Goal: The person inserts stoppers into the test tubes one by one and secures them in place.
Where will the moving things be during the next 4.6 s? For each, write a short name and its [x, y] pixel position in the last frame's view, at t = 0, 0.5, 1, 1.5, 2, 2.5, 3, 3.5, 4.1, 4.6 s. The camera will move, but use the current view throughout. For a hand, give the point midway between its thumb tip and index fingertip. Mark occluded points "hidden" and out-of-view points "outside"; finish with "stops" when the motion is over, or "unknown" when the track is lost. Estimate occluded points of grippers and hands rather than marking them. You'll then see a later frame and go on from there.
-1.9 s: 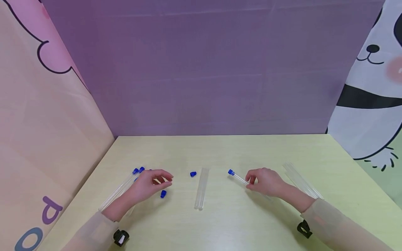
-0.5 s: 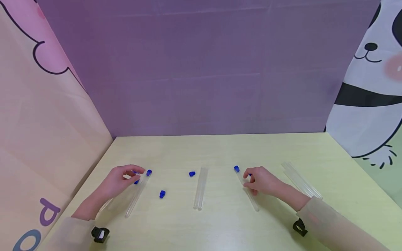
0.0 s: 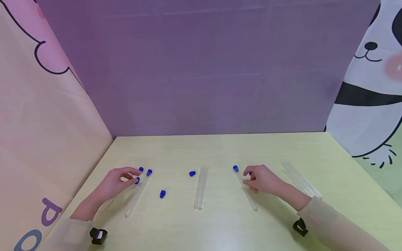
blue stopper: [137, 181] [137, 181] [137, 181] [138, 181] [137, 182] [137, 180] [136, 177] [142, 174] [151, 172] [156, 175]
left hand: [135, 176] [132, 177] [135, 177] [136, 180] [136, 181] [135, 179] [135, 177] [140, 173] [149, 172] [154, 174]
right hand: [237, 179] [227, 176] [224, 177] [222, 176] [221, 176] [216, 174] [208, 177] [203, 179] [200, 181] [199, 181]

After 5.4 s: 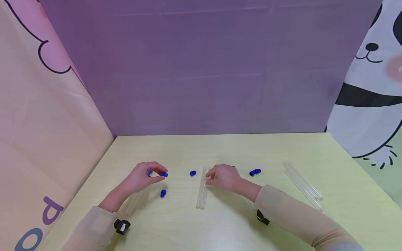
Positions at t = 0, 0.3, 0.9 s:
clear test tube: hidden [207, 188] [222, 184]

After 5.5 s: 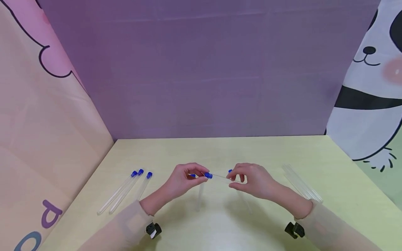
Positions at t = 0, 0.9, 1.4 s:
blue stopper: [208, 175] [216, 162] [217, 162]
left hand: [203, 174] [190, 177] [179, 183]

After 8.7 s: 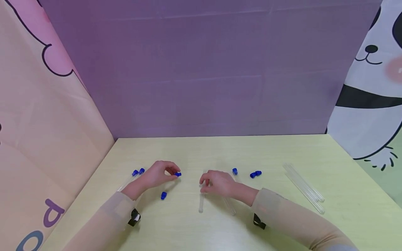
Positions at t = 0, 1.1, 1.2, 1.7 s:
clear test tube: [203, 190] [206, 190] [207, 189] [215, 178]
right hand: [195, 186] [198, 187] [198, 186] [207, 177]

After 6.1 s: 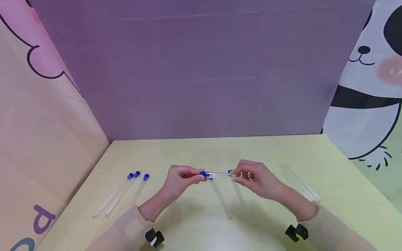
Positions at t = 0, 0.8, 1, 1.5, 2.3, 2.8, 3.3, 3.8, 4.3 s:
blue stopper: [204, 174] [200, 172] [199, 174] [200, 177] [200, 171] [191, 163] [185, 162] [189, 165] [190, 172]
clear test tube: [229, 176] [226, 175] [226, 176] [225, 178] [225, 175] [216, 174] [199, 187] [196, 193] [205, 194]
left hand: [198, 173] [197, 173] [196, 173] [196, 177] [197, 172] [189, 163] [184, 162] [187, 166] [187, 171]
right hand: [226, 178] [222, 177] [222, 178] [221, 180] [221, 177] [222, 180] [235, 181] [239, 182] [239, 184]

